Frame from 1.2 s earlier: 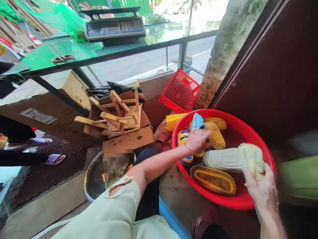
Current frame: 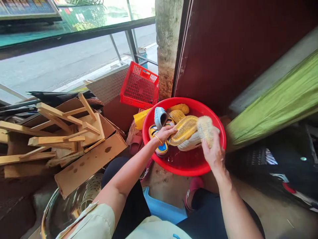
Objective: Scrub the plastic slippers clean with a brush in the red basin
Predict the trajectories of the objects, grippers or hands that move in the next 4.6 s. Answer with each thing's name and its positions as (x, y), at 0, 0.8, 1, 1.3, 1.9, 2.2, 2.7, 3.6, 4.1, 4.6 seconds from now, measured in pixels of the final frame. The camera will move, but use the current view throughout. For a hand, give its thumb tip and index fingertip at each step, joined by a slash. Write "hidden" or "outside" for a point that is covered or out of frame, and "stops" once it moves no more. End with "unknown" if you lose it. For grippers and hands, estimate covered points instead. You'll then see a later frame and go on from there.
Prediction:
scrub brush with blue handle: (208, 135) (216, 132) (224, 134) (220, 135) (220, 135) (229, 136) (221, 131) (194, 138) (205, 140) (202, 132)
white perforated clog: (193, 141) (193, 141) (193, 141) (204, 134) (202, 130) (202, 131) (197, 123) (185, 128) (186, 132) (187, 136)
yellow child's slipper: hidden (178, 126) (183, 126) (183, 133) stops
right hand: (202, 143)/(210, 132) (211, 138)/(218, 130) (220, 137)/(228, 132) (215, 140)/(224, 133) (216, 141)/(224, 134) (223, 142)/(232, 136) (215, 138)/(224, 129) (187, 131)/(186, 125) (206, 146)/(206, 139) (196, 137)/(209, 128)

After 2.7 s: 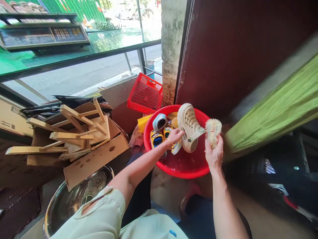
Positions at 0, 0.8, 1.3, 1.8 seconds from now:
scrub brush with blue handle: (214, 135) (189, 141) (199, 144) (197, 137)
white perforated clog: (189, 126) (181, 134) (183, 138) (184, 141)
right hand: (207, 141)/(217, 134) (183, 134)/(183, 129) (199, 149)/(200, 143) (191, 141)/(204, 133)

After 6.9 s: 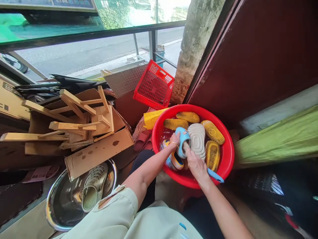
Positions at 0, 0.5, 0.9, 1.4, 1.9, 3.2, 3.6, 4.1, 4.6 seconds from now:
scrub brush with blue handle: (200, 163) (202, 171) (193, 154) (193, 159) (196, 160) (196, 151) (193, 153) (194, 160) (185, 144)
light blue child's slipper: (182, 141) (180, 140) (190, 145) (198, 139) stops
light blue child's slipper: (168, 160) (168, 160) (168, 160) (168, 160) (170, 150) (187, 156) (199, 156) stops
yellow child's slipper: (176, 158) (176, 158) (176, 158) (179, 152) (179, 148) (179, 167) stops
yellow child's slipper: (175, 124) (175, 124) (175, 124) (175, 124) (175, 124) (175, 124) (176, 128) (175, 135) (185, 135)
left hand: (179, 134)/(179, 136) (179, 132)/(179, 135) (181, 127)/(187, 135) (177, 137)/(170, 136) (176, 129)/(176, 132) (182, 131)/(182, 134) (178, 131)/(176, 125) (178, 136)/(171, 132) (180, 128)/(181, 131)
right hand: (192, 158)/(188, 149) (192, 164)/(188, 154) (193, 157)/(194, 147) (185, 150)/(184, 148) (195, 157)/(195, 152) (194, 155)/(195, 146) (190, 157)/(194, 148) (190, 155)/(190, 147) (183, 149)/(185, 139)

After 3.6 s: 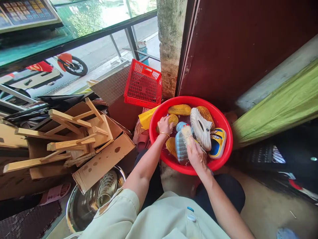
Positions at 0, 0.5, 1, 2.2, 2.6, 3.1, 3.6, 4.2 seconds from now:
scrub brush with blue handle: (191, 142) (194, 148) (181, 135) (217, 122) (205, 126) (207, 143) (199, 144) (198, 145)
white perforated clog: (201, 128) (201, 128) (201, 128) (207, 127) (198, 128) (192, 130) (186, 126) (185, 127)
yellow child's slipper: (169, 122) (170, 129) (179, 127) (179, 130) (172, 130) (164, 129) stops
left hand: (173, 124)/(171, 118) (175, 129)/(167, 127) (174, 121)/(177, 124) (179, 130)/(173, 124) (182, 132)/(181, 123) (192, 137)/(183, 125) (188, 131)/(176, 119) (187, 132)/(176, 119)
right hand: (189, 146)/(191, 137) (189, 145)/(188, 137) (181, 140)/(181, 131) (215, 125)/(220, 117) (203, 131)/(207, 123) (204, 135)/(209, 131) (201, 149)/(202, 140) (197, 149)/(195, 139)

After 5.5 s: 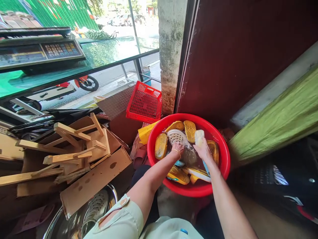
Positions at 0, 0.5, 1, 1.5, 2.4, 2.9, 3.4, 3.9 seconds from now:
scrub brush with blue handle: hidden (198, 147) (198, 139) (196, 147) (191, 165) (189, 148) stops
white perforated clog: (182, 145) (180, 144) (178, 143) (184, 148) (190, 146) stops
yellow child's slipper: (190, 131) (190, 131) (188, 130) (184, 132) (173, 138) (166, 137) (164, 141) (165, 141)

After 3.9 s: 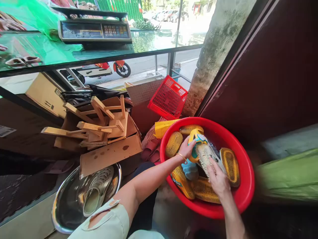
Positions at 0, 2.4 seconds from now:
scrub brush with blue handle: (207, 161) (216, 163)
yellow child's slipper: (197, 143) (207, 121)
left hand: (197, 143)/(195, 139) (197, 132)/(195, 125)
right hand: (209, 166)/(208, 159) (214, 168)/(215, 160)

